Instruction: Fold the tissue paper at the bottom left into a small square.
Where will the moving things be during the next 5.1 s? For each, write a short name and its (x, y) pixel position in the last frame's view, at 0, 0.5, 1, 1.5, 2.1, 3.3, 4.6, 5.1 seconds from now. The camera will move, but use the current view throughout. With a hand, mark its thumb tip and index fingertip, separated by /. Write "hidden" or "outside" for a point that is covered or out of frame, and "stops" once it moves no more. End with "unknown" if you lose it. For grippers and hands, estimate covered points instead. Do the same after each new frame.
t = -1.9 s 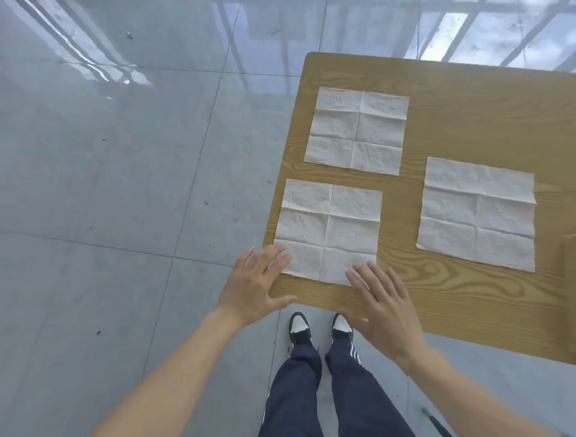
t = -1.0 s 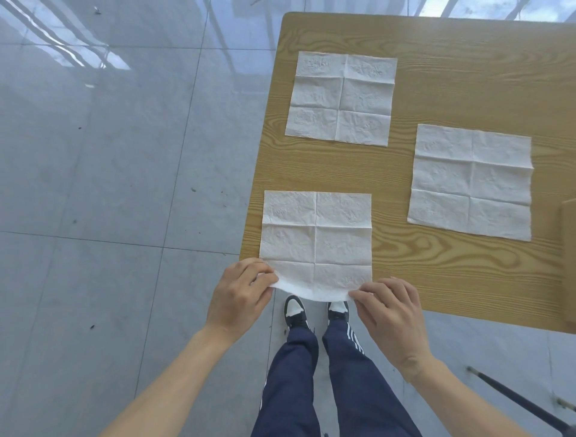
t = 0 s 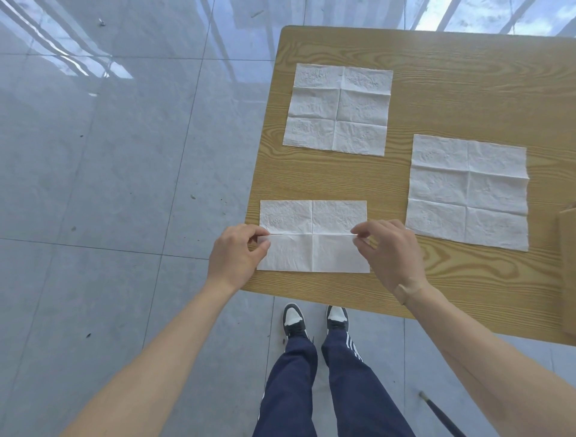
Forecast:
white tissue paper: (312, 236) (313, 236) (314, 236) (316, 237) (319, 223) (314, 246) (352, 244) (349, 243)
left hand: (267, 241)/(267, 235) (275, 242)/(269, 224) (274, 238)/(272, 232) (276, 235)/(274, 234) (272, 217)/(275, 216) (275, 243)/(269, 219) (352, 234)/(351, 212) (347, 243)/(348, 227)
right hand: (359, 240)/(356, 236) (351, 245)/(353, 224) (352, 240)/(354, 236) (354, 239)/(357, 239) (368, 226)/(369, 222) (365, 271)/(381, 237) stops

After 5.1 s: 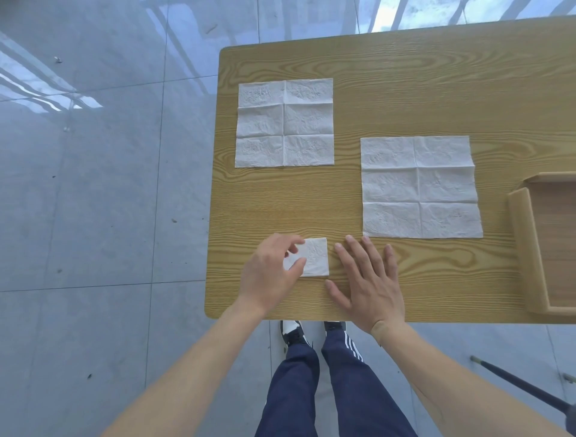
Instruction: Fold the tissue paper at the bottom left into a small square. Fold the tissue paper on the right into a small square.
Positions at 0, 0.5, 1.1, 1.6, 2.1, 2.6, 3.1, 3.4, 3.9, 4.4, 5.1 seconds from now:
white tissue paper: (308, 258) (295, 239) (291, 214) stops
white tissue paper: (419, 187) (419, 187) (419, 187) (419, 187) (420, 186) (422, 195) (423, 191) (427, 195) (419, 198) (414, 201) (412, 202)
left hand: (304, 259)/(304, 242) (307, 282)/(301, 243) (305, 282)/(306, 250) (344, 279)/(341, 256) (379, 247)/(377, 234) (386, 235)/(379, 240) (382, 229)/(382, 228) (390, 233)/(392, 231) (382, 213)/(380, 207) (367, 209)/(364, 200) (373, 206)/(370, 199)
right hand: (330, 281)/(342, 244) (330, 282)/(342, 245) (330, 280)/(340, 246) (406, 273)/(409, 255) (460, 254)/(460, 235) (462, 247)/(464, 245) (460, 239)/(457, 232) (471, 235)/(470, 228) (464, 210)/(459, 209) (460, 207)/(462, 196) (455, 209)/(456, 202)

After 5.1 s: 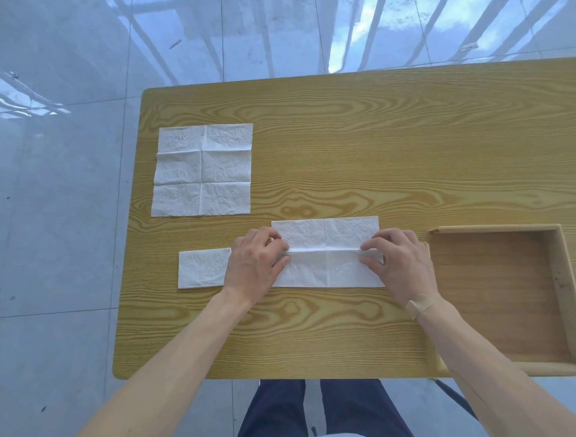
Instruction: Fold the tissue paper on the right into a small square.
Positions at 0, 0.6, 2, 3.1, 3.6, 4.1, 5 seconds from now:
white tissue paper: (326, 251) (322, 241) (311, 243) (309, 246) (307, 243) (344, 246) (335, 247)
left hand: (285, 258)/(282, 251) (273, 235)/(274, 234) (317, 262)/(307, 229) (268, 243)/(266, 216) (269, 236)/(265, 233) (333, 239)/(333, 231) (317, 237)/(312, 220)
right hand: (365, 260)/(366, 253) (370, 243)/(368, 240) (314, 263)/(322, 229) (356, 280)/(382, 247) stops

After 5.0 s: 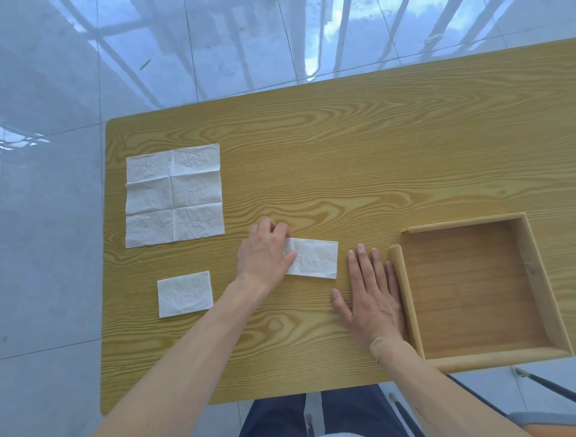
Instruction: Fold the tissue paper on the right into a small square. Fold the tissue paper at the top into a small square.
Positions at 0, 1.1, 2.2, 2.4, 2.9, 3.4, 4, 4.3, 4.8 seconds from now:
white tissue paper: (311, 258) (258, 272) (183, 293) stops
left hand: (293, 250)/(286, 234) (238, 272)/(237, 269) (160, 292)/(156, 292) (160, 294)/(156, 293) (161, 295)/(155, 291) (163, 295)/(152, 291) (138, 268)/(133, 259) (140, 244)/(138, 231) (138, 243)/(137, 242)
right hand: (336, 289)/(355, 252) (274, 268)/(276, 264) (203, 289)/(201, 278) (202, 290)/(200, 280) (200, 290)/(200, 267) (202, 288)/(206, 263) (217, 258)/(219, 240) (218, 239)/(219, 222) (221, 233)/(223, 229)

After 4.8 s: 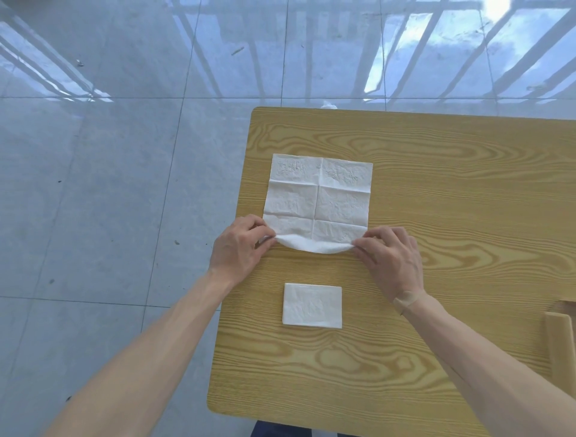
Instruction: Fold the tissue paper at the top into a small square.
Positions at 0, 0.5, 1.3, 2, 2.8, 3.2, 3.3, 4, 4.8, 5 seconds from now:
white tissue paper: (318, 204) (314, 206) (334, 215) (333, 227) (333, 225) (333, 226) (334, 226) (330, 227) (330, 226) (330, 217)
left hand: (272, 239)/(271, 238) (277, 242)/(276, 241) (292, 261)/(288, 242) (286, 234)/(284, 236) (317, 245)/(313, 221) (337, 248)/(325, 211) (332, 247)/(320, 211) (292, 227)/(290, 212) (288, 217)/(288, 217) (287, 204)/(286, 206)
right hand: (357, 250)/(359, 245) (359, 249)/(356, 240) (369, 251)/(368, 250) (376, 237)/(376, 235) (354, 246)/(358, 220) (337, 245)/(357, 211) (338, 246)/(360, 212) (367, 243)/(370, 224) (371, 229)/(371, 227) (378, 216)/(378, 215)

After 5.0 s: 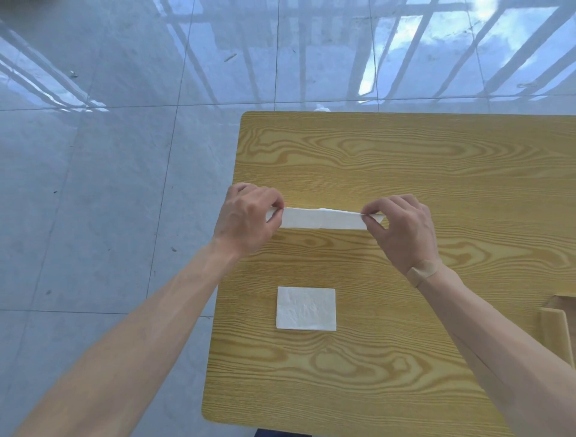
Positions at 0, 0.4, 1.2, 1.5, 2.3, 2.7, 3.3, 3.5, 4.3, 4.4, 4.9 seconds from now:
white tissue paper: (321, 219) (321, 229) (320, 237) (291, 239) (298, 241) (301, 247) (310, 245) (313, 242) (330, 228) (329, 229) (326, 248)
left hand: (277, 207)/(276, 209) (269, 232)/(274, 239) (315, 253)/(308, 218) (282, 253)/(274, 219) (278, 243)/(282, 213) (279, 247)/(285, 233) (303, 240)/(307, 235) (310, 243)/(310, 236) (317, 235)/(314, 227) (315, 234)/(313, 227) (323, 256)/(322, 242)
right hand: (369, 216)/(368, 215) (369, 242)/(364, 239) (332, 256)/(340, 221) (349, 253)/(363, 219) (323, 257)/(325, 218) (325, 263)/(321, 229) (309, 259)/(325, 247) (318, 251)/(324, 251) (365, 221)/(366, 218) (355, 232)/(360, 223) (335, 259)/(331, 251)

